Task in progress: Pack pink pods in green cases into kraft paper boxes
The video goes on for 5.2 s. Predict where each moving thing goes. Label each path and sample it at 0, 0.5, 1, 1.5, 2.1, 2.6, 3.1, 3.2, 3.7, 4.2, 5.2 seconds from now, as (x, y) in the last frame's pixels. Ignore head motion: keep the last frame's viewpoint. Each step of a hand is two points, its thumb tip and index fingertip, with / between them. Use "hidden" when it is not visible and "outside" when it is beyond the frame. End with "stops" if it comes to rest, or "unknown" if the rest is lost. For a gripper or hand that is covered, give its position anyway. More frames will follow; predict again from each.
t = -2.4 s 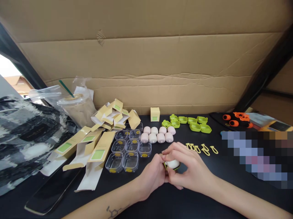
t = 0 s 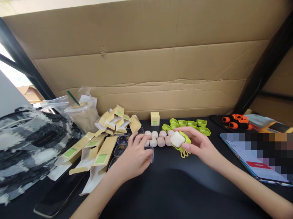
white pod: (177, 139) (173, 146) hidden hidden hidden hidden hidden hidden hidden hidden hidden
green case lid with yellow loop: (183, 141) (178, 142) (173, 159) (173, 162) (172, 164) (172, 153) (171, 152) (171, 152) (171, 152) hidden hidden
clear plastic case base: (149, 155) (172, 168) (171, 171) (170, 173) (171, 173) (172, 160) (171, 160) (171, 160) (171, 160) hidden hidden
kraft paper box: (135, 124) (135, 124) (135, 124) (135, 124) (135, 124) (135, 124) (132, 117) (132, 116) (150, 109) (167, 136) (162, 135)
left hand: (150, 157)/(150, 160) (178, 183)/(177, 173) (177, 178)/(167, 154) (175, 179)/(166, 153) (175, 179)/(167, 154) (163, 152)/(162, 139) (143, 119)/(140, 115) (143, 119)/(139, 116) (147, 117)/(143, 108) (161, 152)/(153, 126) (164, 150)/(162, 138)
right hand: (180, 144)/(175, 132) (178, 150)/(173, 134) (174, 171)/(166, 154) (176, 175)/(166, 157) (175, 173)/(169, 164) (172, 159)/(168, 147) (176, 142)/(174, 127) (177, 141)/(175, 125) (176, 142)/(174, 127) (174, 171)/(178, 130) (176, 166)/(172, 161)

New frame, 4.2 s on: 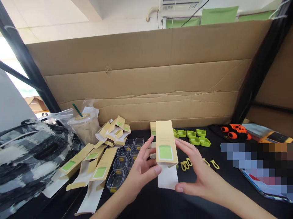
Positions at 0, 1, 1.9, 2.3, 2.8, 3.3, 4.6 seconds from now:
kraft paper box: (166, 148) (162, 147) (167, 150) (168, 151) (168, 151) (168, 151) (189, 205)
left hand: (160, 165)/(153, 137) (164, 163)/(162, 150) (170, 178)/(166, 155) (170, 179)/(167, 157) (171, 176)/(167, 158) (170, 174)/(168, 161) outside/(175, 182)
right hand: (175, 186)/(176, 142) (176, 180)/(172, 175) (179, 173)/(175, 173) (180, 173)/(175, 173) (179, 173)/(176, 169) (178, 173)/(176, 174) (174, 169)/(170, 158)

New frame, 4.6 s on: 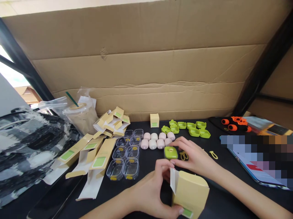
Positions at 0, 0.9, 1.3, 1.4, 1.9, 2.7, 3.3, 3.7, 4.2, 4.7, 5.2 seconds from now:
green case lid with yellow loop: (171, 152) (179, 146) (181, 160) (181, 160) (180, 164) (178, 165) (177, 171) (176, 169) hidden hidden hidden
clear plastic case base: (170, 159) (172, 147) (178, 169) (178, 169) (180, 172) (178, 174) hidden hidden hidden hidden hidden
kraft paper box: (189, 192) (182, 171) (181, 181) (181, 181) (181, 181) (179, 180) (179, 177) (177, 174) (175, 166) stops
left hand: (180, 218)/(175, 171) (177, 188)/(167, 159) (177, 187)/(166, 162) (177, 187)/(166, 162) (177, 187)/(167, 162) (178, 189)/(167, 163) (178, 189)/(167, 164) (174, 184)/(164, 159) (170, 179)/(164, 154) (172, 175)/(169, 158) (172, 175)/(165, 153)
right hand: (173, 158)/(170, 148) (178, 157)/(175, 136) (187, 174)/(174, 153) (187, 173)/(173, 150) (190, 176)/(173, 161) (185, 178)/(175, 164) (183, 178)/(177, 173) (184, 172)/(181, 157) (184, 168)/(174, 153) (178, 153)/(171, 150) (174, 151)/(168, 153)

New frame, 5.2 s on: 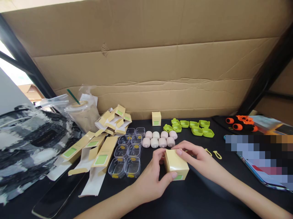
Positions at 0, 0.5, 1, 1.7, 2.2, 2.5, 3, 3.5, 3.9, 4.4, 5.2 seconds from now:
kraft paper box: (176, 165) (177, 166) (173, 163) (145, 119) (147, 119) stops
green case lid: (177, 128) (177, 128) (177, 128) (177, 128) (177, 128) (177, 128) (177, 128) (177, 128) (177, 127) (180, 129) (167, 154)
left hand: (174, 174)/(167, 152) (174, 174)/(170, 155) (173, 168)/(173, 151) (147, 115)/(146, 112) (148, 114)/(148, 112) unknown
right hand: (176, 151)/(171, 153) (175, 151)/(170, 151) (180, 147)/(176, 140) (196, 135)/(186, 127) (189, 140)/(180, 133) (190, 140)/(181, 132) (187, 142)/(178, 137) (185, 141)/(181, 143) (182, 129)/(179, 128) (181, 130)/(181, 133) (186, 156)/(184, 156)

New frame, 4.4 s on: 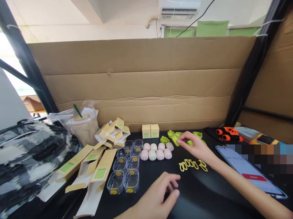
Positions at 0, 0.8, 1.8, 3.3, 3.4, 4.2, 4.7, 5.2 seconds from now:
green case lid: (176, 140) (166, 164) (168, 166) (172, 173) (172, 173) (174, 180) (181, 173) (169, 175)
yellow loop strap: (181, 167) (182, 165) hidden (173, 172) (173, 172) (171, 181) (178, 173) (168, 176)
left hand: (177, 192)/(180, 181) (159, 166)/(166, 166) (164, 167)/(165, 168) (171, 171)/(167, 177) (170, 170)/(167, 175) (173, 187)/(165, 183) (169, 178)/(166, 176) (166, 168)/(173, 170)
right hand: (177, 141)/(177, 144) (183, 167)/(182, 166) (170, 165)/(169, 169) (170, 188)/(164, 164) (172, 187)/(164, 164) (179, 191)/(168, 170) (182, 182)/(176, 161) (172, 177)/(164, 159)

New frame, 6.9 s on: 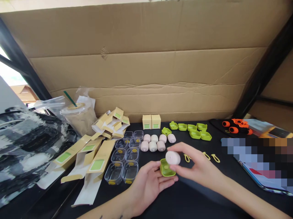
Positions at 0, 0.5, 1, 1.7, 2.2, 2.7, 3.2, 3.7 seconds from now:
green case lid: (167, 168) (167, 173) (170, 174) (171, 182) (171, 181) (170, 172) (173, 175) (184, 152)
pink pod: (173, 158) (169, 167) (171, 166) (172, 176) (172, 175) (170, 170) (173, 173) (179, 149)
left hand: (161, 164)/(170, 166) (162, 164)/(172, 165) (163, 162)/(174, 165) (166, 172)/(173, 171) (167, 172)/(172, 173) (164, 166)/(174, 169) (172, 168)/(179, 169) (145, 185)/(148, 178)
right hand: (172, 163)/(169, 152) (168, 172)/(161, 158) (169, 173)/(162, 157) (172, 179)/(159, 165) (173, 178)/(158, 165) (171, 181)/(160, 154) (178, 185)/(168, 166) (179, 163)/(176, 145)

